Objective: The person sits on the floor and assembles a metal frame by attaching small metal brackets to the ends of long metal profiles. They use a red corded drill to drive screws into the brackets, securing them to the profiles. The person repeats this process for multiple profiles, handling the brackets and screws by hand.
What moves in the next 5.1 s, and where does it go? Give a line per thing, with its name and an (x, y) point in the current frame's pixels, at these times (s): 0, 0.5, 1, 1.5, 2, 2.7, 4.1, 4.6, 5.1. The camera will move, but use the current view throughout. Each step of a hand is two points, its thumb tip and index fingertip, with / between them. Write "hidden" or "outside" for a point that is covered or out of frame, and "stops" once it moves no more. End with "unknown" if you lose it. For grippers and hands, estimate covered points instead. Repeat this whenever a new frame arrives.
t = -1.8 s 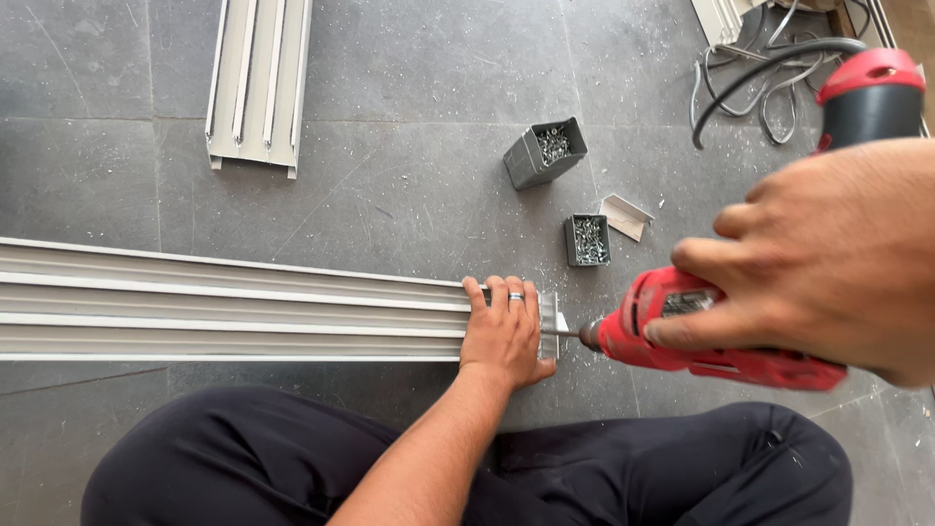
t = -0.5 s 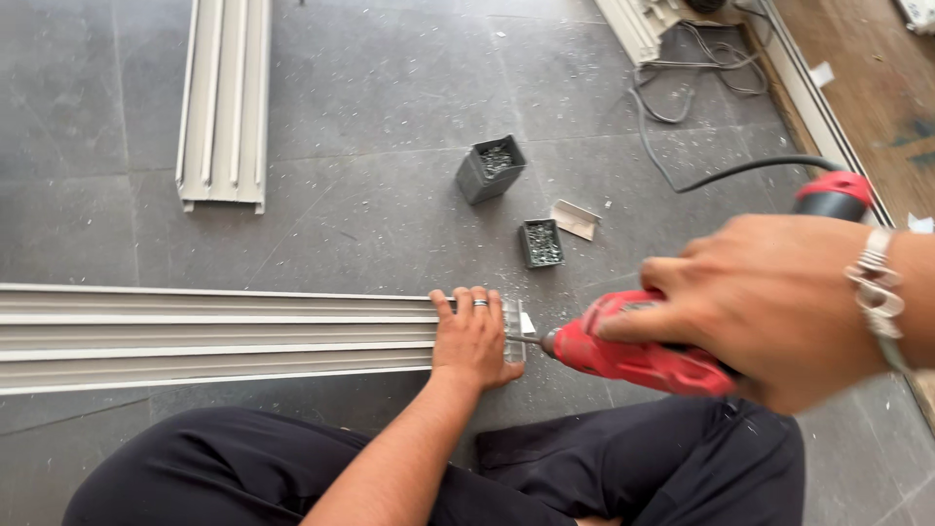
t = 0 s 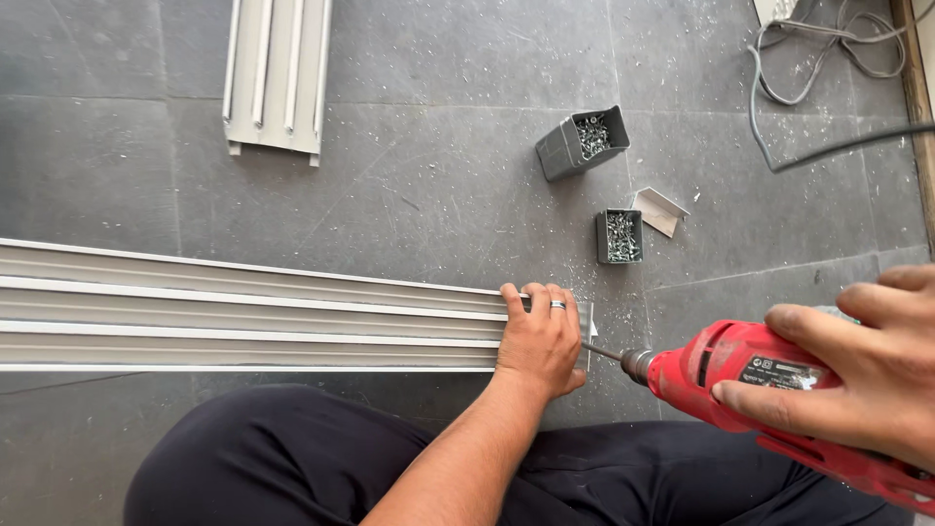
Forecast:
red corded drill: (774, 392) (777, 385) (777, 370) (755, 368) (727, 346) (637, 285) (706, 319) (676, 305) (660, 306)
left hand: (574, 375)/(555, 290) (569, 372)/(551, 289) (562, 365)/(541, 281) (555, 367)/(536, 279) (549, 357)/(532, 268) (511, 326)/(492, 231) (482, 292)/(481, 280) (472, 284)/(465, 270) (488, 206)/(482, 195)
right hand: (826, 416)/(723, 383) (819, 414)/(721, 389) (823, 404)/(713, 363) (863, 426)/(705, 337) (792, 413)/(695, 306) (683, 342)/(650, 269) (752, 336)/(719, 296) (716, 312)/(677, 284) (703, 314)/(661, 286)

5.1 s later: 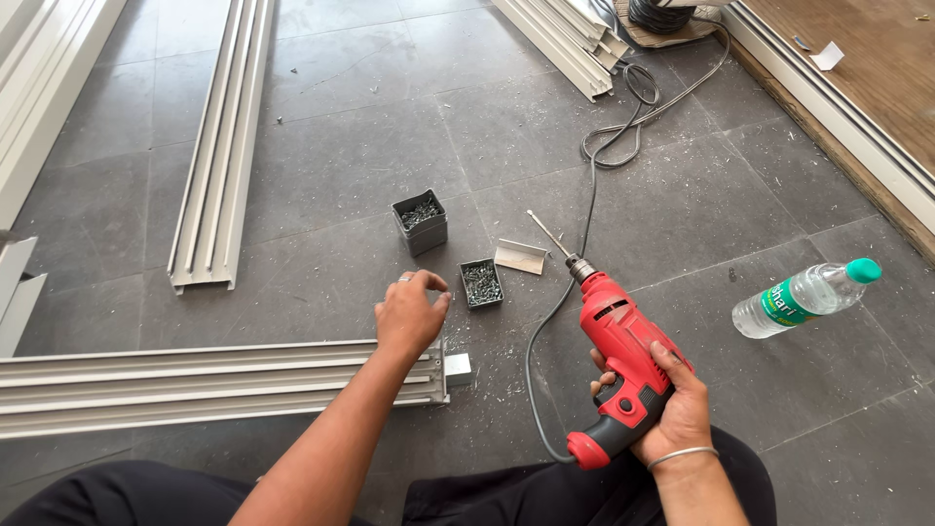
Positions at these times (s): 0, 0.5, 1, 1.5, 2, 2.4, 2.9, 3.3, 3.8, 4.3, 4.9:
red corded drill: (622, 348) (608, 349) (583, 365) (580, 366) (585, 368) (612, 371) (719, 330) (638, 325) (651, 309) stops
small metal screw: hidden hidden (411, 235) (393, 252) (389, 257) (388, 254) (486, 352) (472, 376) stops
left hand: (446, 298)/(441, 291) (475, 295)/(463, 292) (405, 245)/(414, 245) (385, 247)/(400, 250) (380, 252)/(398, 254) (387, 262)/(400, 254) (515, 402)/(462, 317) (518, 407)/(478, 330) stops
right hand: (659, 343)/(624, 329) (641, 347)/(607, 336) (620, 365)/(578, 355) (612, 369)/(575, 359) (618, 368)/(580, 357) (659, 383)/(614, 351) (754, 360)/(734, 298) (635, 368)/(631, 298) (643, 345)/(647, 288) (643, 348)/(651, 292) (656, 351)/(646, 294)

